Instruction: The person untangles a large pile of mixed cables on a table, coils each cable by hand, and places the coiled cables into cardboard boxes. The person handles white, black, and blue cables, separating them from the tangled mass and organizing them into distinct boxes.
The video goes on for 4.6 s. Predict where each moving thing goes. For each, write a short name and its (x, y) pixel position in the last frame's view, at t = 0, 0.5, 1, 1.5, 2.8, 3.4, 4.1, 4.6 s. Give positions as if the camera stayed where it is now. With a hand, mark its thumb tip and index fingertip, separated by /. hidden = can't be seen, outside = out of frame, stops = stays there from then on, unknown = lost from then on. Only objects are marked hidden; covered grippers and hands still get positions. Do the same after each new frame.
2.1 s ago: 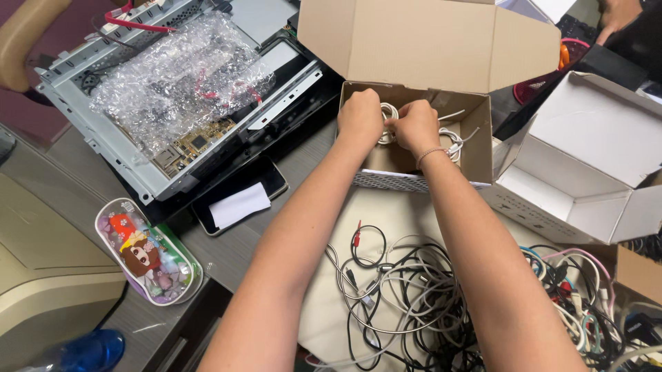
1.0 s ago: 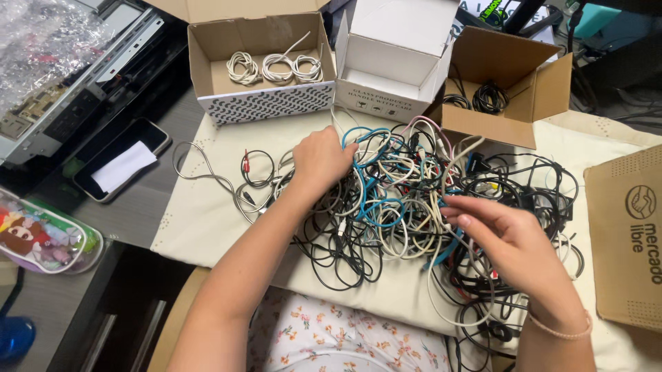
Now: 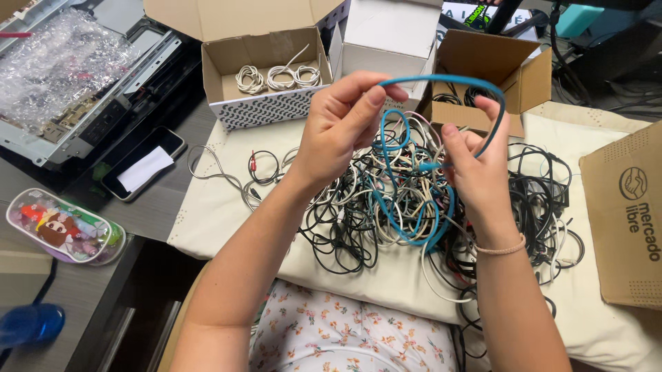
blue network cable: (424, 124) (399, 138) (429, 136) (418, 152) (445, 204) (395, 136) (433, 201) (389, 150)
left hand: (376, 90)/(395, 83) (455, 205)/(453, 209) (437, 112)/(451, 106) (432, 128)/(442, 127) (433, 196)/(413, 218) (375, 109)/(388, 136) (415, 202)/(402, 232) (397, 153)/(398, 170)
right hand: (453, 126)/(464, 119) (447, 138)/(471, 100) (429, 155)/(416, 169) (425, 201)/(415, 200) (433, 211)/(463, 204) (402, 199)/(404, 226) (464, 186)/(456, 202) (399, 237)/(403, 250)

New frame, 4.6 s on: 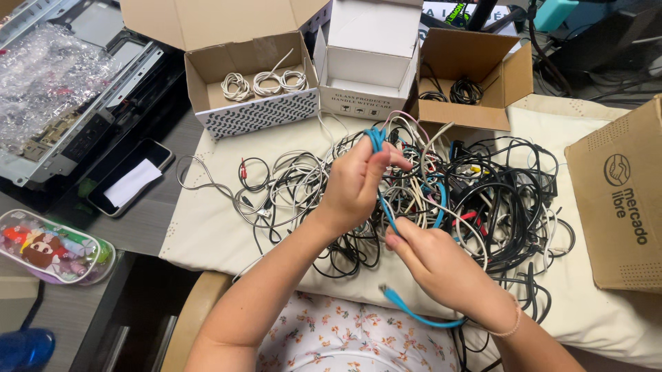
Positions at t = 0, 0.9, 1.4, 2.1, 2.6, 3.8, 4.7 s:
blue network cable: (379, 150) (384, 141) (431, 203) (420, 194) (424, 199) (420, 192) (403, 184)
left hand: (386, 152)/(388, 169) (385, 151)/(393, 169) (424, 214)/(398, 232) (420, 192)/(403, 219) (438, 205)/(424, 234) (420, 184)/(406, 195) (388, 151)/(387, 187)
right hand: (394, 236)/(398, 249) (401, 222)/(402, 225) (457, 188)/(444, 188) (429, 205)/(419, 184) (431, 202)/(417, 193) (404, 218)/(411, 208) (440, 222)/(436, 185)

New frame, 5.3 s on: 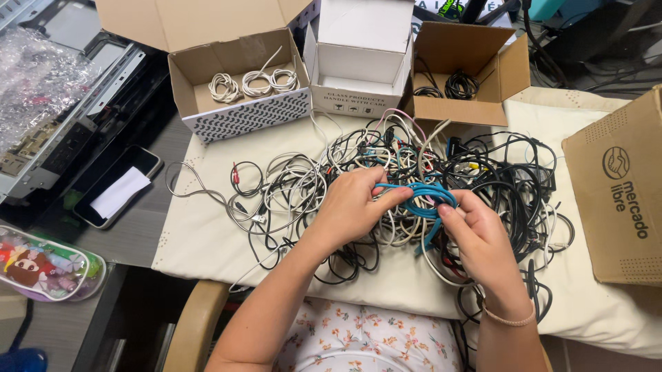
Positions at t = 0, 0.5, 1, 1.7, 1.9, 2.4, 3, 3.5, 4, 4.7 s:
blue network cable: (425, 199) (421, 207) (397, 176) (355, 72) (346, 76) (324, 88) (334, 72) stops
off-white USB cable: (440, 258) (440, 258) (440, 258) hidden hidden hidden (453, 225) (452, 226) (500, 184) (479, 135)
left hand: (411, 192)/(375, 197) (416, 206)/(427, 194) (394, 175)/(402, 156) (343, 67)/(340, 64) (346, 76)/(344, 72) (358, 68)/(352, 72) (411, 189)/(417, 181) (436, 205)/(440, 194) (435, 160)/(427, 161) (436, 113)/(439, 121)
right hand: (444, 208)/(432, 203) (440, 202)/(434, 189) (407, 171)/(397, 156) (356, 79)/(360, 73) (359, 88)/(359, 89) (360, 77)/(358, 81) (459, 182)/(455, 174) (469, 203)/(465, 200) (608, 154)/(589, 155) (544, 145)/(560, 116)

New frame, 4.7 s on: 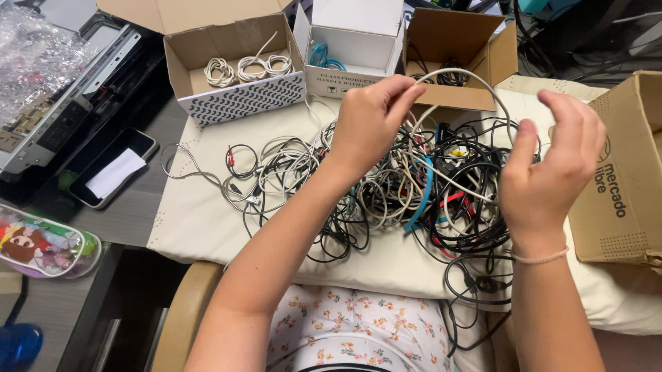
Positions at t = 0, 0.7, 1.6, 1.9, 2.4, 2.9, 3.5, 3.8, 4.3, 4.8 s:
off-white USB cable: (460, 103) (414, 126) (446, 175) (414, 134) (426, 148) (432, 168) (412, 126) (392, 115) (413, 184) (407, 112)
left hand: (423, 90)/(426, 99) (421, 107)/(439, 87) (436, 165)/(452, 198) (407, 107)/(434, 91) (442, 150)/(442, 144) (440, 179)/(412, 191) (405, 101)/(420, 117) (395, 100)/(406, 123) (421, 170)/(407, 194) (382, 97)/(376, 140)
right hand: (526, 121)/(542, 92) (422, 158)/(420, 153) (443, 163)/(452, 169) (422, 160)/(421, 165) (428, 178)/(425, 188) (467, 164)/(468, 161) (405, 170)/(395, 188) (398, 192)/(406, 209) (417, 182)/(428, 183) (417, 155)/(413, 172)

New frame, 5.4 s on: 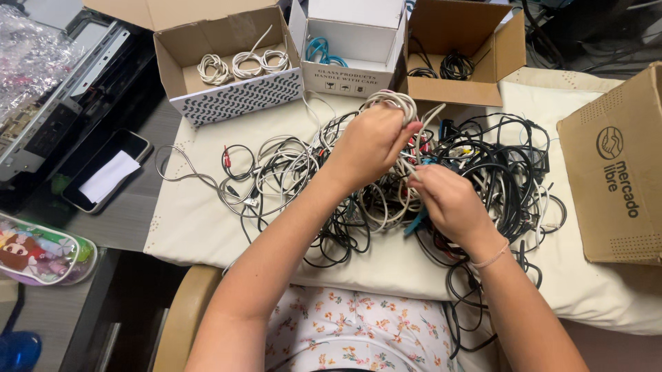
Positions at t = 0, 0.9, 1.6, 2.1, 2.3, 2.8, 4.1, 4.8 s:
off-white USB cable: (395, 112) (366, 103) (434, 174) (435, 176) (436, 171) (439, 153) (422, 183) (436, 176)
left hand: (418, 126)/(397, 137) (361, 85)/(398, 81) (434, 169)/(399, 197) (431, 151)/(400, 188) (425, 146)/(400, 185) (431, 151)/(432, 168) (428, 175)/(416, 196) (452, 202)/(443, 185)
right hand: (412, 182)/(411, 184) (398, 184)/(404, 191) (438, 162)/(440, 167) (447, 172)/(415, 154) (447, 190)/(426, 146) (447, 163)/(449, 150) (436, 197)/(450, 157) (457, 177)/(490, 162)

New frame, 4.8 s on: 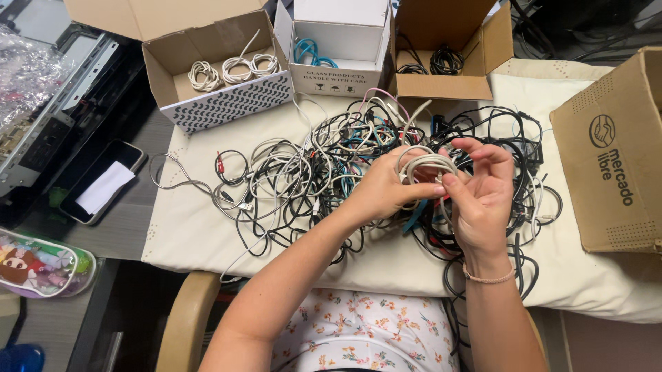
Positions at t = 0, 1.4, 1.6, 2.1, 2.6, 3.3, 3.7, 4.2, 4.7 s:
off-white USB cable: (427, 170) (404, 165) (402, 163) (418, 173) (424, 172) (427, 189) (423, 173) (413, 176) (408, 187)
left hand: (445, 195)/(435, 179) (405, 150)/(401, 175) (390, 134)/(390, 169) (408, 145)/(409, 176) (404, 172)/(408, 161) (367, 157)/(363, 156) (418, 191)/(415, 185) (413, 180)/(401, 177) (413, 185)/(397, 157)
right hand: (448, 170)/(480, 154) (447, 189)/(445, 211) (463, 201)/(461, 219) (417, 182)/(409, 166) (436, 168)/(428, 181) (441, 179)/(440, 187) (435, 166)/(437, 173) (428, 179)/(422, 154) (425, 180)/(414, 161)

